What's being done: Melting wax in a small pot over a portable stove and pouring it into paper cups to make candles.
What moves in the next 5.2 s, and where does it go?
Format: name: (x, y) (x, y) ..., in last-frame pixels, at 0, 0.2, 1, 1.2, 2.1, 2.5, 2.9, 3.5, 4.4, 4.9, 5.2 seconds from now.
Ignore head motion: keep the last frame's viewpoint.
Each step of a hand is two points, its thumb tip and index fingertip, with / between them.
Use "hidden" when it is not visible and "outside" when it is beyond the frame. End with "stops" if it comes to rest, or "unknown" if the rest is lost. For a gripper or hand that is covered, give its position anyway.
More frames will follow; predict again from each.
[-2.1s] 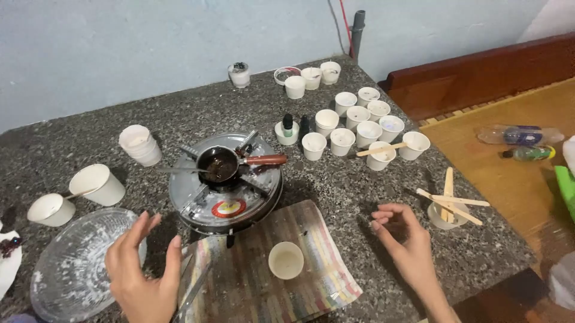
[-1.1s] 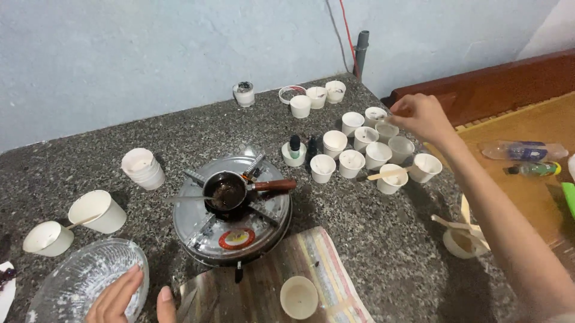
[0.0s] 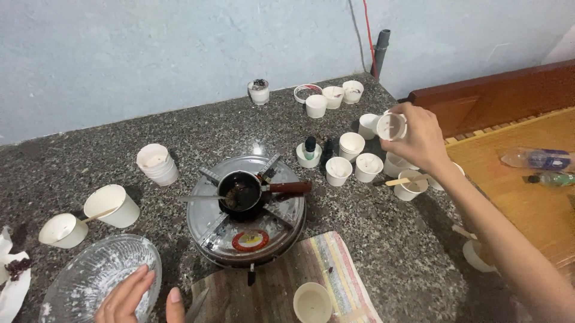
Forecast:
white paper cup mold: (392, 127) (404, 134) (356, 240) (336, 276) (339, 267) (332, 273) (314, 294) (312, 276) (329, 260) (337, 269) (337, 269)
yellow-handled knife: hidden hidden outside outside outside outside outside outside outside (279, 317) (278, 318)
white wax candle: (391, 127) (403, 134) (357, 235) (340, 267) (338, 260) (333, 267) (314, 290) (312, 272) (328, 258) (335, 266) (336, 267)
left hand: (172, 283)/(148, 270) (175, 284)/(151, 270) outside/(229, 304) outside/(281, 300) outside outside outside outside outside/(255, 320) outside/(263, 289) outside
right hand: (384, 142)/(394, 115) (390, 148)/(409, 115) (344, 259)/(357, 202) (337, 301)/(326, 248) (361, 237)/(326, 261) (334, 246)/(313, 264) (309, 259)/(298, 280) (311, 243)/(301, 270) (327, 226)/(326, 266) (333, 241)/(329, 264) (336, 239)/(326, 254)

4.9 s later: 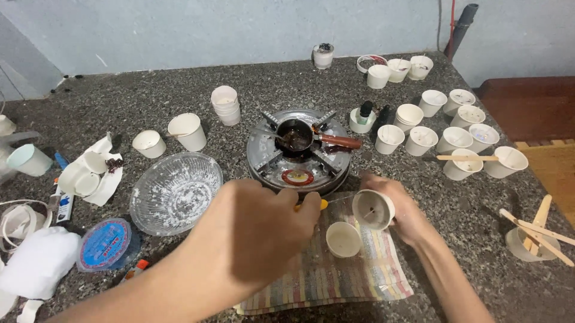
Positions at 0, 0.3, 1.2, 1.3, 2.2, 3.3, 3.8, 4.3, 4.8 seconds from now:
white paper cup mold: (373, 209) (373, 209) (390, 202) (391, 200) (400, 182) (404, 179) (402, 180) (396, 179) (404, 179)
yellow-handled knife: (327, 203) (329, 197) (331, 197) (331, 198) (344, 205) (344, 199) (350, 205) (347, 199) (344, 203)
white wax candle: (371, 210) (371, 210) (386, 204) (387, 203) (395, 189) (401, 185) (398, 186) (392, 183) (400, 183)
left hand: (296, 232)/(312, 193) (284, 209)/(287, 215) (276, 207)/(305, 190) (278, 210)/(312, 185) (324, 231)/(330, 205) (328, 225)/(329, 199) (321, 232)/(337, 205) (338, 222)/(328, 198) (323, 235)/(321, 215)
right hand: (375, 185)/(364, 209) (378, 185)/(364, 199) (406, 172)/(383, 184) (405, 172)/(383, 185) (422, 154)/(394, 161) (425, 154)/(396, 161) (413, 153)/(403, 159) (397, 151)/(398, 154) (402, 153)/(407, 148)

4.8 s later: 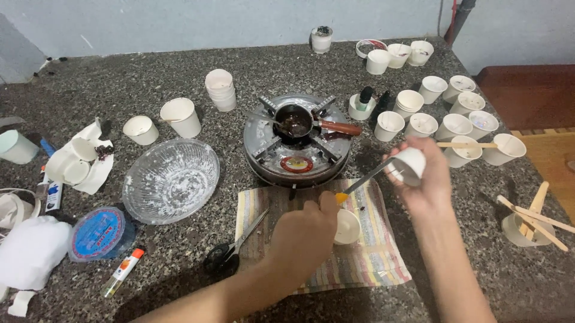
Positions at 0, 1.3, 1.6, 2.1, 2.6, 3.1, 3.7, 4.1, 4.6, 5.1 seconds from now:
white paper cup mold: (407, 167) (420, 161) (406, 160) (405, 161) (424, 153) (404, 160) (390, 164) (404, 170) (422, 165) (417, 172)
yellow-handled knife: (349, 191) (366, 198) (352, 190) (354, 193) (350, 205) (185, 258) (176, 242) stops
white wax candle: (403, 171) (417, 168) (404, 166) (402, 166) (421, 158) (402, 162) (389, 166) (394, 176) (399, 178) (383, 185)
left hand: (325, 223)/(322, 204) (355, 214)/(356, 235) (339, 211)/(331, 209) (342, 217)/(335, 212) (340, 225)/(334, 237) (170, 284)/(166, 266) (338, 217)/(337, 189) (388, 186)/(388, 180) (378, 185)/(378, 191) (367, 189)/(368, 197)
right hand: (406, 140)/(411, 135) (432, 135)/(420, 138) (415, 130)/(405, 137) (414, 129)/(396, 137) (434, 126)/(416, 129) (414, 129)/(396, 143) (418, 139)/(400, 146) (436, 154)/(430, 178) (455, 148)/(441, 160) (431, 148)/(404, 151)

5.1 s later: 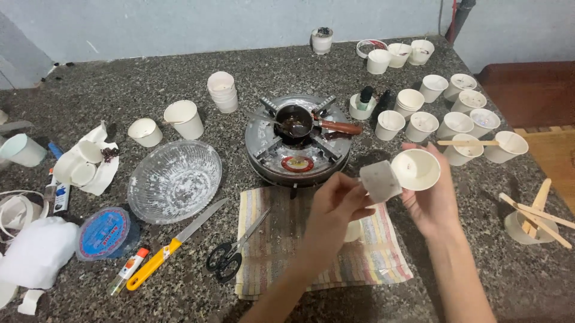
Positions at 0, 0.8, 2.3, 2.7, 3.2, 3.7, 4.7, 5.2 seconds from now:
white paper cup mold: (416, 170) (517, 122) (438, 105) stops
yellow-handled knife: (175, 244) (175, 244) (175, 244) (175, 244) (175, 244) (184, 230) (188, 254) (247, 265)
white wax candle: (380, 181) (341, 217) (352, 235) (366, 201) (375, 196) (319, 253) (298, 236) (300, 235)
left hand: (364, 186)/(366, 194) (329, 217)/(323, 220) (331, 229)/(336, 221) (341, 214)/(355, 188) (271, 213)/(268, 204) (183, 268)/(184, 249) (189, 275)/(173, 271) (230, 301)/(245, 265)
right hand: (429, 145)/(402, 148) (513, 136)/(503, 104) (441, 113)/(439, 90) (354, 221)/(350, 176) (356, 212)/(361, 187) (304, 274)/(310, 231) (299, 239)/(302, 233) (299, 259)/(308, 222)

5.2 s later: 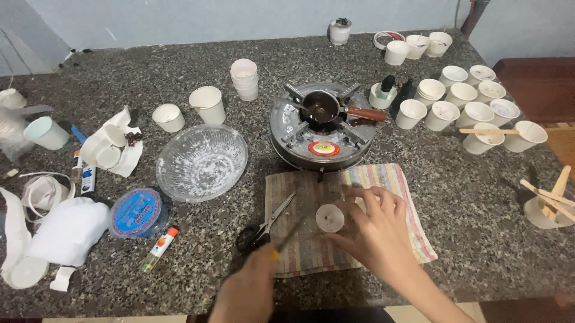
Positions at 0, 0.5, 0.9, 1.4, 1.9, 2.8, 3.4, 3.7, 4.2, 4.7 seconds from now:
yellow-handled knife: (281, 245) (315, 235) (318, 229) (320, 224) (324, 224) (239, 222) (234, 222) stops
white wax candle: (330, 218) (330, 219) (329, 218) (331, 220) (331, 221) (337, 227) (335, 226) (338, 223) (338, 226) (344, 229)
left hand: (262, 281)/(275, 248) (297, 269)/(297, 245) (299, 269)/(301, 251) (295, 266)/(303, 253) (303, 262)/(315, 231) (234, 235)/(227, 235) (299, 227)/(293, 217) (330, 221)/(328, 218) (319, 207)/(313, 207) (329, 220)/(330, 218)
right hand: (329, 242)/(338, 205) (329, 239)/(345, 211) (330, 236)/(345, 209) (328, 235)/(351, 213) (329, 238)/(349, 226) (335, 244)/(349, 217) (332, 242)/(342, 208) (328, 243)/(344, 207) (330, 241)/(344, 207) (336, 242)/(351, 213)

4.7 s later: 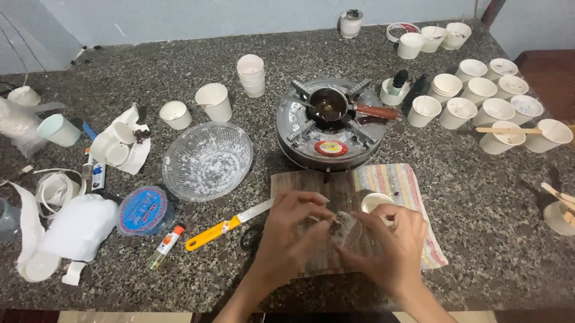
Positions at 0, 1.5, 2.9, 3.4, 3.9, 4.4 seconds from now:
yellow-handled knife: (234, 223) (311, 255) (317, 252) (316, 252) (315, 252) (313, 261)
left hand: (328, 222)/(331, 219) (292, 299)/(295, 269) (291, 297)/(304, 259) (294, 294)/(302, 258) (301, 286)/(302, 259) (289, 296)/(301, 261)
right hand: (338, 243)/(353, 213) (331, 249)/(344, 212) (332, 246)/(345, 211) (340, 237)/(338, 224) (350, 242)/(347, 227) (347, 242)/(350, 238)

